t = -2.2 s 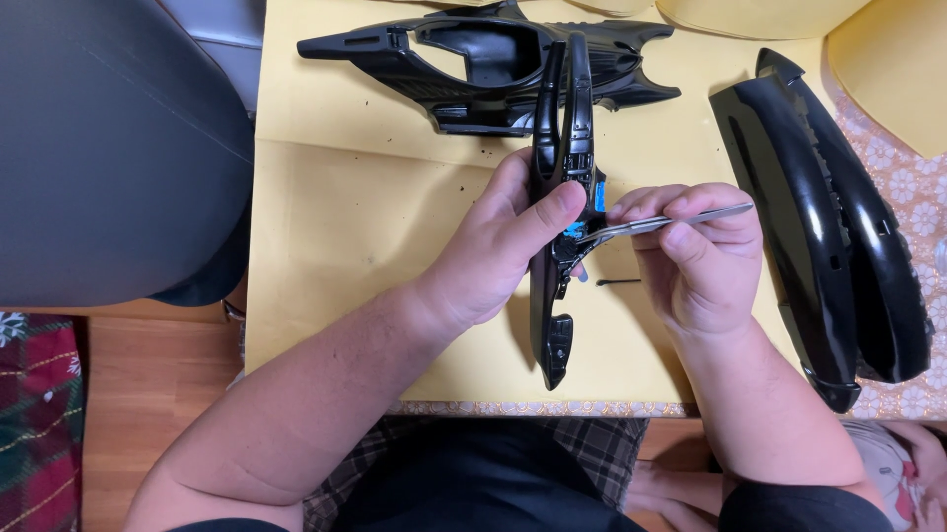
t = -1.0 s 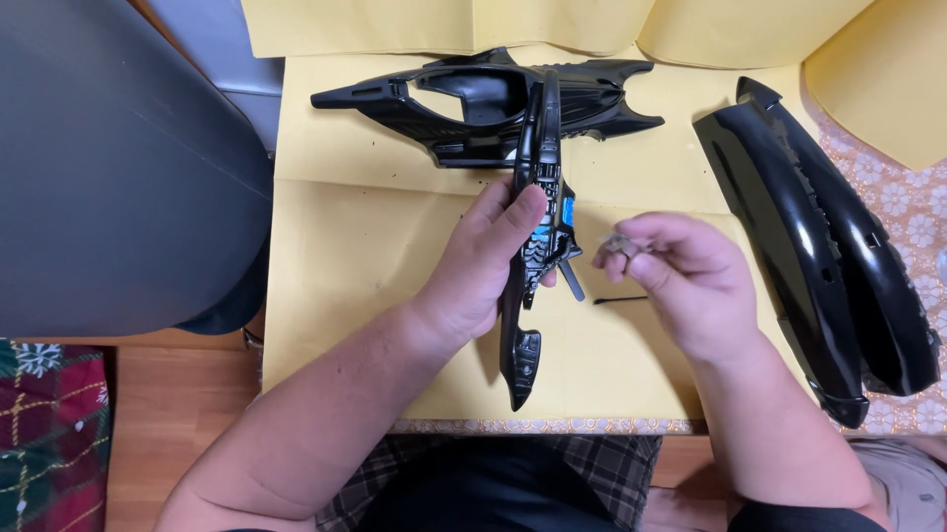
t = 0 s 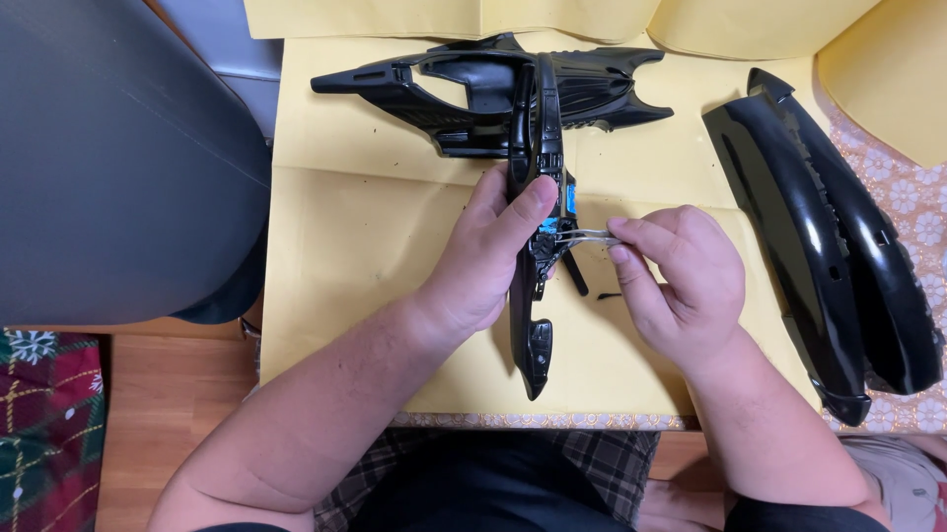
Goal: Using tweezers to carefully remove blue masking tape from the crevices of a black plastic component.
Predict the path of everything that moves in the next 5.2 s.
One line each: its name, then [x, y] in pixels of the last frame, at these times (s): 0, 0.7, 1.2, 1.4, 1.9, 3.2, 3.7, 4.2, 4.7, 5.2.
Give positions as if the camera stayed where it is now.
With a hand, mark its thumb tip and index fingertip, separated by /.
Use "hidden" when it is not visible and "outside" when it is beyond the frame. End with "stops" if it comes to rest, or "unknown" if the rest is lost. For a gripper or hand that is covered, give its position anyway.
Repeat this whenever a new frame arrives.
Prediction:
right hand: [618, 243]/[610, 223] [607, 242]/[602, 222] [612, 242]/[609, 219] [607, 243]/[606, 222] [601, 243]/[598, 227] [601, 251]/[601, 247] [603, 239]/[605, 225] stops

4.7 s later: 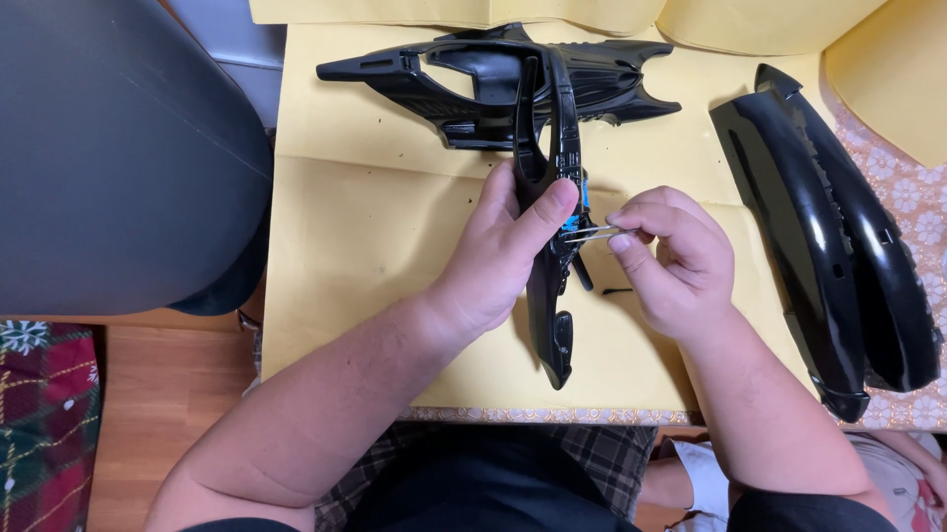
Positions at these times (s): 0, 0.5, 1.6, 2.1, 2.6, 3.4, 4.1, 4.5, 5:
curved metal tweezers: [610, 231] [606, 228] [610, 227] [603, 231] [600, 235] [657, 215] [656, 206] stops
left hand: [569, 180]/[551, 174] [574, 181]/[542, 171] [571, 178]/[545, 172] [575, 180]/[546, 179] [576, 185]/[551, 183] [575, 173]/[569, 150] [578, 177]/[555, 169] [582, 189]/[550, 175] [601, 198]/[558, 163]
right hand: [613, 233]/[613, 222] [609, 230]/[608, 224] [611, 230]/[614, 220] [602, 232]/[602, 223] [599, 232]/[600, 231] [664, 221]/[651, 202] [581, 250]/[580, 246] [579, 254]/[573, 249] [578, 253]/[573, 254]

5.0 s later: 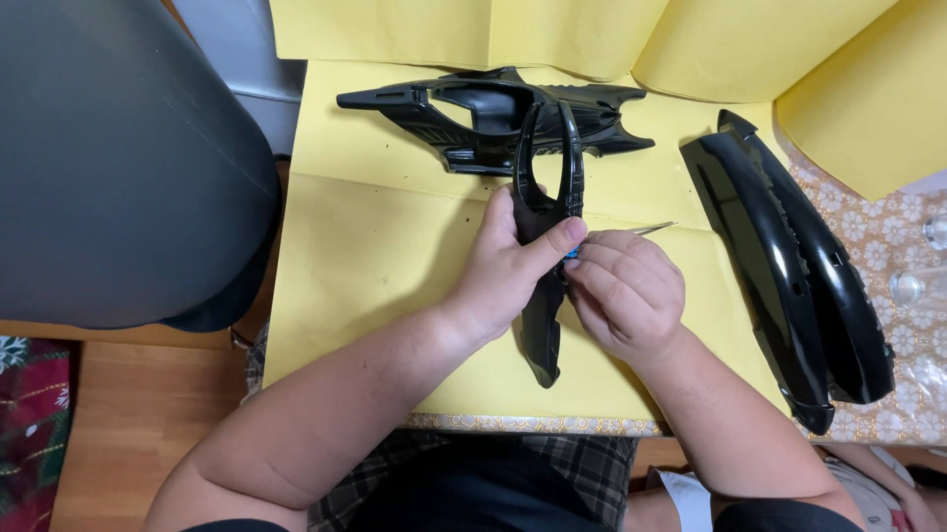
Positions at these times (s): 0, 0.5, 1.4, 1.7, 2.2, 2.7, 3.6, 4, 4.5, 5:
black forked plastic part with blue tape: [547, 244] [549, 243] [549, 246] [549, 246] [544, 242] [548, 245] [547, 246] [550, 239] [550, 243] [520, 234]
left hand: [587, 216]/[549, 188] [580, 218]/[547, 194] [582, 221]/[546, 191] [580, 222]/[546, 192] [572, 222]/[536, 193] [574, 226]/[539, 195] [577, 229]/[544, 193] [576, 227]/[547, 189] [562, 243]/[530, 195] [497, 173]/[556, 153]
right hand: [567, 265]/[563, 265] [570, 262]/[565, 266] [570, 268]/[571, 267] [569, 271]/[572, 268] [566, 266]/[567, 262] [570, 264]/[571, 269] [568, 262]/[568, 272] [592, 274]/[586, 266] [572, 269]/[582, 259] [620, 251]/[620, 219]

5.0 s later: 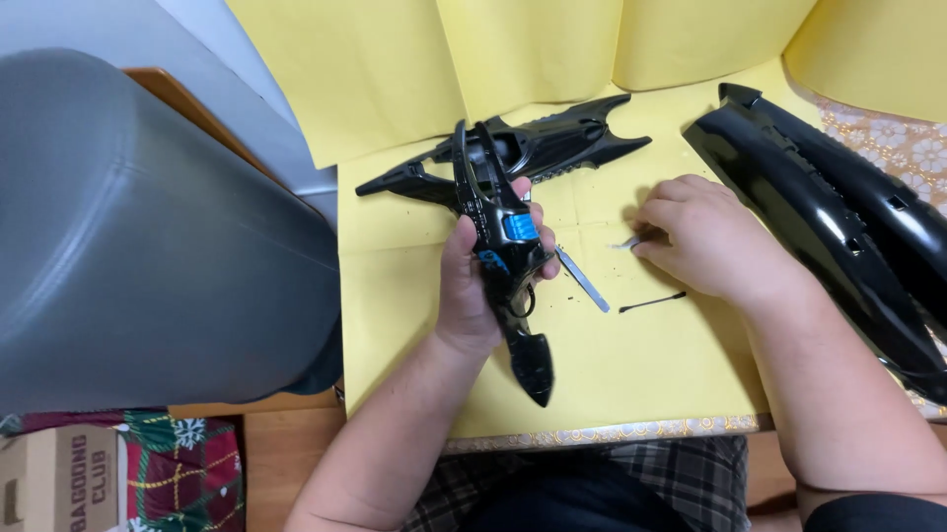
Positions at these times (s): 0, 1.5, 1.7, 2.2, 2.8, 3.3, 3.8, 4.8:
black forked plastic part with blue tape: [506, 263] [545, 271] [545, 270] [549, 269] [547, 276] stops
curved metal tweezers: [644, 236] [637, 332] [631, 325] [624, 312] [615, 343] stops
left hand: [466, 221]/[525, 186] [534, 235]/[533, 228] [532, 230]/[533, 226] [531, 225]/[534, 226] [523, 235]/[536, 228] [526, 235]/[538, 229] [527, 236]/[537, 230] [532, 237]/[543, 222]
right hand: [639, 250]/[633, 220] [588, 322]/[590, 304] [578, 315]/[585, 300] [578, 305]/[584, 293] [570, 324]/[570, 319] [569, 321]/[568, 313] [573, 318]/[575, 310] [572, 323]/[575, 320]

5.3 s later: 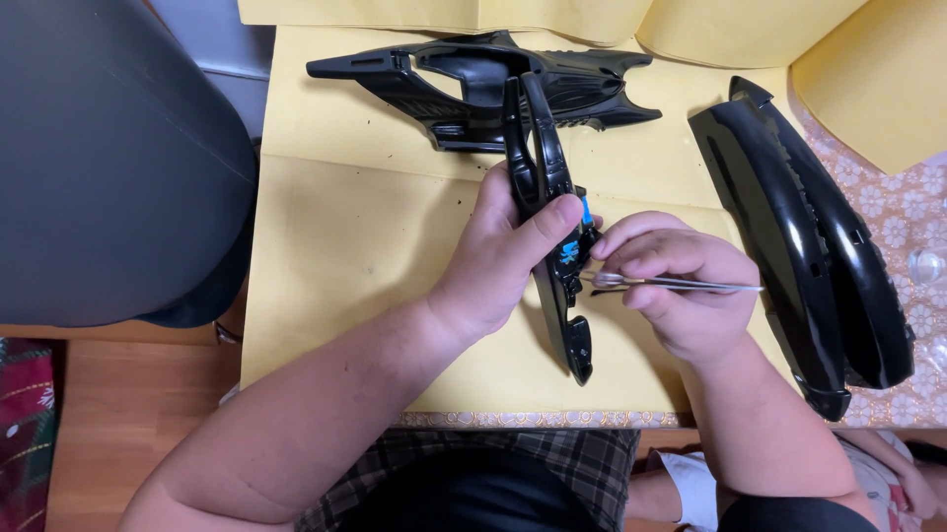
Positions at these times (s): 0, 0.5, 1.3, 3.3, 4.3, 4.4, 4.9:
left hand: [573, 194]/[544, 174] [569, 209]/[540, 179] stops
right hand: [625, 296]/[627, 274] [627, 297]/[626, 269] [620, 294]/[620, 275] [618, 294]/[619, 278] [616, 294]/[617, 278] [613, 296]/[616, 281] [615, 303]/[613, 288]

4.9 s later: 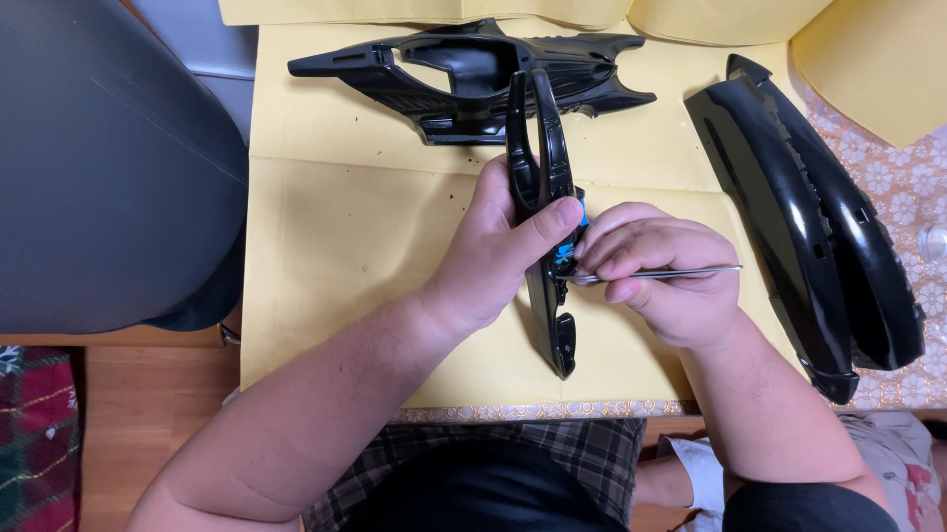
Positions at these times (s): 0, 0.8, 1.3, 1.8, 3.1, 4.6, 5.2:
black forked plastic part with blue tape: [549, 233] [550, 234] [543, 212] [560, 218] [581, 233] [551, 231] [551, 229]
curved metal tweezers: [651, 273] [652, 271] [641, 289] [654, 272] [681, 282] [617, 224] hidden
left hand: [558, 201]/[534, 174] [558, 199]/[531, 170] [567, 209]/[525, 161] [575, 228]/[517, 173] [599, 256]/[562, 182] [545, 186]/[555, 158] [549, 172]/[560, 171]
right hand: [607, 294]/[606, 278] [608, 288]/[607, 272] [592, 272]/[593, 265] [602, 255]/[598, 245] [625, 268]/[633, 281] [575, 236]/[585, 210] [619, 214]/[623, 206]

